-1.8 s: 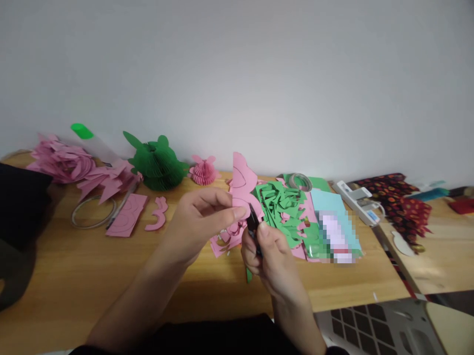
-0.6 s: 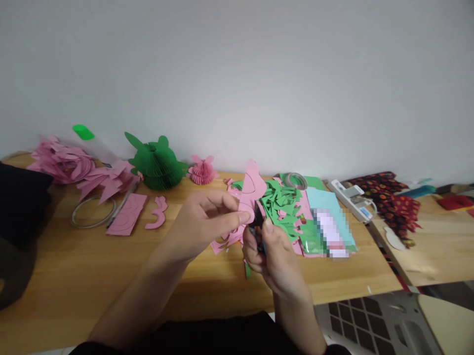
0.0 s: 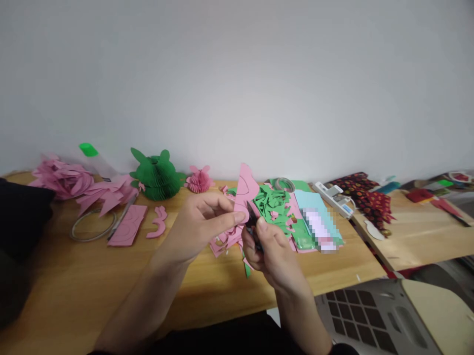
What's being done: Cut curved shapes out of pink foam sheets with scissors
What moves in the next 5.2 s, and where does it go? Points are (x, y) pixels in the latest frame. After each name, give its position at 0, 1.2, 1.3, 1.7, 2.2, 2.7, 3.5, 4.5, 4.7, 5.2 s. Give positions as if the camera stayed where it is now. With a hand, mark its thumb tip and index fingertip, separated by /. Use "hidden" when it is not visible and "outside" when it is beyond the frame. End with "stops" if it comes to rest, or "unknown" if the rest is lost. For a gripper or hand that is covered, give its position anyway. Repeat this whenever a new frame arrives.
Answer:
black thread snips: (253, 221) (232, 228) (238, 226) (246, 214) (237, 212) (234, 221) (238, 223) stops
pink foam piece with traced curves: (245, 193) (218, 204) (217, 206) (222, 212) (219, 217) (214, 205) (220, 209) stops
left hand: (247, 215)/(236, 224) (225, 209)/(217, 210) (223, 210)/(216, 212) (226, 216)/(221, 218) (221, 217)/(218, 219) (218, 208)/(216, 212) (227, 213)/(226, 216) (228, 213)/(225, 219) (228, 213)/(225, 219) (227, 214)/(229, 218)
right hand: (257, 216)/(254, 248) (234, 217)/(237, 240) (241, 213)/(240, 236) (230, 213)/(233, 220) (226, 221)/(230, 223) (237, 211)/(234, 233) (239, 213)/(241, 239) (241, 214)/(243, 238) stops

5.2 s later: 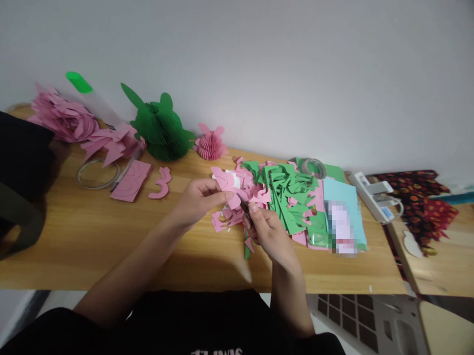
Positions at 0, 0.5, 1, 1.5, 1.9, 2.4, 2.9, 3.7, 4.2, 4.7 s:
black thread snips: (247, 212) (264, 213) (272, 194) (260, 210) (262, 215) (259, 217) (258, 216) stops
pink foam piece with traced curves: (227, 187) (227, 182) (244, 199) (248, 190) (253, 204) stops
left hand: (234, 194)/(235, 199) (229, 181)/(227, 186) (237, 196)/(232, 196) (246, 205)/(237, 199) (253, 215)/(248, 213) (254, 215)/(249, 228) (253, 214)/(246, 230) (255, 211)/(249, 228) (254, 211)/(254, 221) (248, 204)/(247, 214)
right hand: (251, 202)/(249, 230) (269, 198)/(258, 226) (254, 191)/(264, 205) (268, 208)/(267, 231) (265, 207)/(257, 233) (265, 208)/(258, 236) (263, 208)/(257, 237) (261, 205)/(258, 234) (261, 203)/(259, 232) (261, 206)/(264, 235)

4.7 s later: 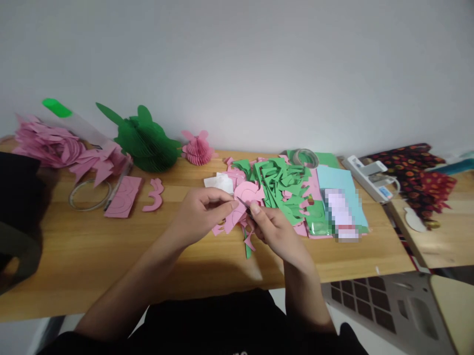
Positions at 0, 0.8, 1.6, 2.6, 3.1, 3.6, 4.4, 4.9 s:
pink foam piece with traced curves: (240, 204) (239, 205) (239, 203) (238, 208) (240, 211) (239, 211) (228, 194) (238, 209)
left hand: (237, 204)/(237, 214) (237, 204)/(238, 212) (238, 201)/(239, 207) (238, 204)/(237, 211) (238, 205)/(236, 215) (237, 204)/(234, 216) (223, 193)/(222, 197) (233, 203)/(233, 213)

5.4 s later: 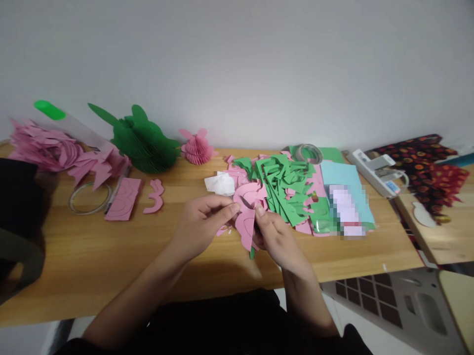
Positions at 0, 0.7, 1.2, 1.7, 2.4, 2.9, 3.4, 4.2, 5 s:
black thread snips: (255, 214) (253, 219) (254, 217) (263, 212) (275, 204) (281, 212) (284, 221) (307, 193) (284, 210)
pink foam piece with traced curves: (245, 212) (243, 214) (244, 211) (248, 215) (250, 221) (256, 239) (264, 244) (260, 210) (256, 230)
left hand: (240, 206)/(240, 218) (238, 206)/(238, 217) (238, 208)/(238, 218) (242, 209)/(240, 224) (247, 216)/(242, 232) (253, 229)/(245, 246) (262, 234)/(252, 250) (262, 205)/(249, 216) (268, 226)/(253, 235)
right hand: (252, 208)/(259, 239) (249, 209)/(257, 239) (252, 206)/(254, 237) (255, 209)/(262, 236) (259, 211)/(268, 227) (254, 228)/(281, 239) (262, 233)/(287, 240) (289, 189)/(288, 194) (267, 211)/(273, 224)

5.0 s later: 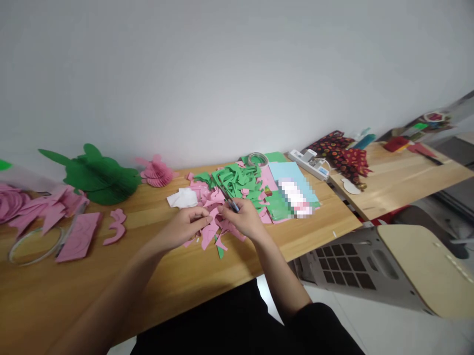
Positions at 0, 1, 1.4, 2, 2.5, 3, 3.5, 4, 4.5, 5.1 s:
black thread snips: (232, 203) (214, 216) (215, 216) (213, 217) (212, 216) (212, 214) (212, 213) stops
pink foam piece with traced curves: (210, 225) (205, 193) (210, 193) (211, 195) (209, 194) (205, 193) (203, 193) stops
left hand: (218, 218)/(209, 230) (206, 207)/(199, 203) (207, 206)/(204, 207) (207, 207)/(204, 206) (206, 206)/(202, 206) (206, 205)/(202, 206) (206, 205)/(202, 206) (204, 203)/(200, 206) (205, 206)/(201, 212) (203, 205)/(200, 211)
right hand: (218, 207)/(225, 217) (214, 210)/(214, 229) (214, 207)/(215, 228) (213, 207)/(216, 228) (211, 205)/(214, 228) (211, 204)/(214, 228) (210, 204)/(214, 228) (208, 205)/(214, 228) stops

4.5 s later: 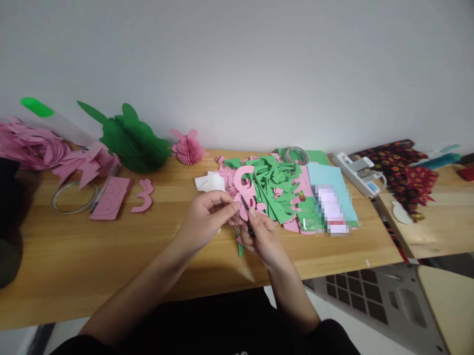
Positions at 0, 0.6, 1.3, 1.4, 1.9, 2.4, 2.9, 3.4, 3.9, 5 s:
black thread snips: (247, 215) (246, 214) (253, 217) (257, 201) (258, 207) (243, 210) (242, 211) (240, 211) (240, 216) (239, 223)
pink foam piece with traced curves: (241, 192) (241, 191) (235, 199) (237, 206) (235, 189) (238, 191) (238, 193) (237, 194) (238, 197) (237, 209)
left hand: (244, 206)/(240, 213) (242, 205)/(238, 211) (231, 205)/(226, 210) (232, 213)/(227, 218) (235, 202)/(233, 212) (236, 206)/(234, 213) (236, 207)/(230, 216) (235, 206)/(229, 215) (232, 211)/(228, 219) (226, 215)/(218, 223)
right hand: (251, 206)/(245, 231) (250, 204)/(244, 230) (258, 205)/(245, 229) (252, 210)/(248, 227) (260, 206)/(245, 224) (251, 199)/(239, 226) (248, 200)/(240, 228) (244, 200)/(238, 228) (245, 207)/(239, 235) (240, 215)/(245, 248)

